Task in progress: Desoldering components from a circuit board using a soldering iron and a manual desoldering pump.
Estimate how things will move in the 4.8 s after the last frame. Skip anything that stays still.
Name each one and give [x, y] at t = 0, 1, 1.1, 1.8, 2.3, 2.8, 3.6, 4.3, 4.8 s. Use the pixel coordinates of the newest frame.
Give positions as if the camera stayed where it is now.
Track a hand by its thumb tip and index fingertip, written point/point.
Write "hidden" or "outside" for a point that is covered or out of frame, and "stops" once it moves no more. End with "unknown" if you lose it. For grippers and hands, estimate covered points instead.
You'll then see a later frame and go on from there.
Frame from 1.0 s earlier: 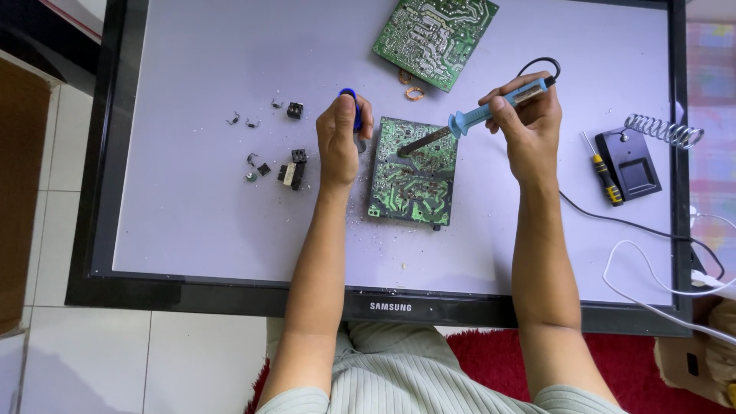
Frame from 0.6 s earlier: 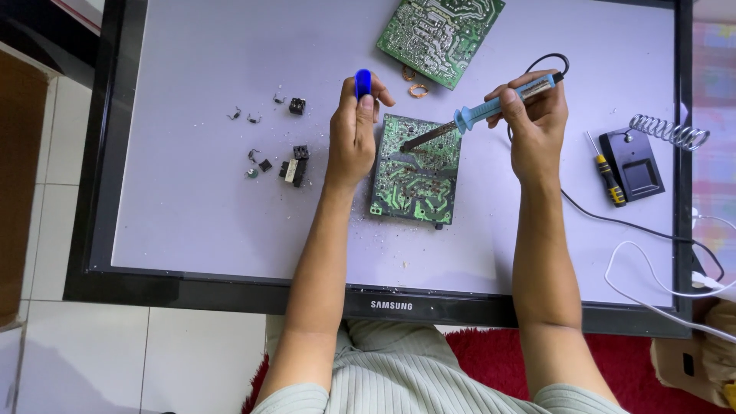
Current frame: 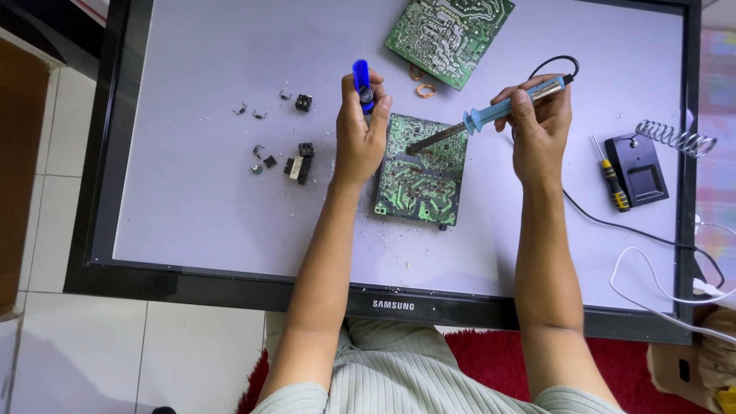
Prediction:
blue desoldering pump: [366, 98] [347, 94] [348, 95] [365, 100] [373, 102] [390, 104] [372, 117] [383, 96] [353, 96]
left hand: [386, 97]/[381, 84] [370, 92]/[356, 77] [371, 93]/[358, 75] [392, 101]/[380, 85] [399, 103]/[387, 91] [409, 107]/[405, 98] [363, 100]/[387, 128] [386, 99]/[402, 90] [376, 97]/[358, 69]
right hand: [518, 89]/[526, 89] [518, 90]/[525, 90] [517, 88]/[524, 89] [512, 90]/[523, 95] [513, 87]/[532, 105] [522, 85]/[544, 105] [521, 89]/[527, 93] [512, 98]/[519, 95] [507, 98]/[515, 99]

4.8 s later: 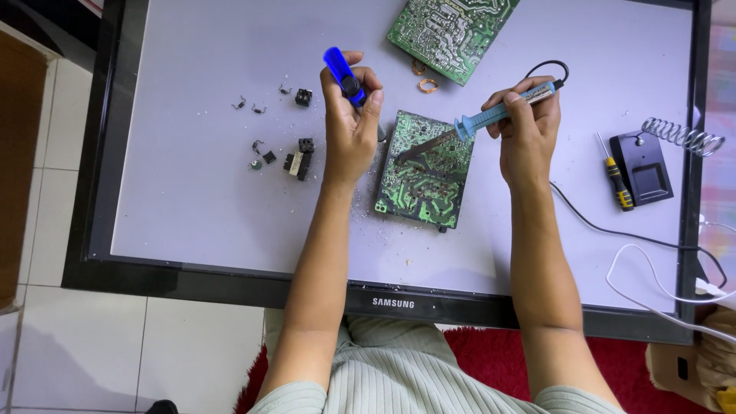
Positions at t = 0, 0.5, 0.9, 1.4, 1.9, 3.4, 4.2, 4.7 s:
light blue soldering iron: [480, 121] [476, 118] [476, 119] [478, 126] [495, 128] [479, 126] [501, 115] [500, 114]
blue desoldering pump: [354, 91] [355, 91] [361, 92] [371, 96] [386, 102] [323, 92] [352, 97] [322, 90]
green circuit board with dark patches: [425, 169] [425, 169] [425, 169] [425, 169] [435, 176] [405, 159] [416, 157] [416, 155]
left hand: [377, 92]/[360, 62] [378, 89]/[363, 63] [382, 92]/[372, 70] [393, 97]/[385, 79] [409, 105]/[403, 85] [341, 83]/[333, 71] [369, 91]/[370, 83] [334, 77]/[331, 71]
right hand: [511, 94]/[519, 95] [507, 90]/[517, 93] [506, 88]/[521, 101] [509, 90]/[528, 116] [523, 89]/[542, 117] [511, 91]/[523, 105] [534, 85]/[545, 100] [532, 84]/[542, 97]

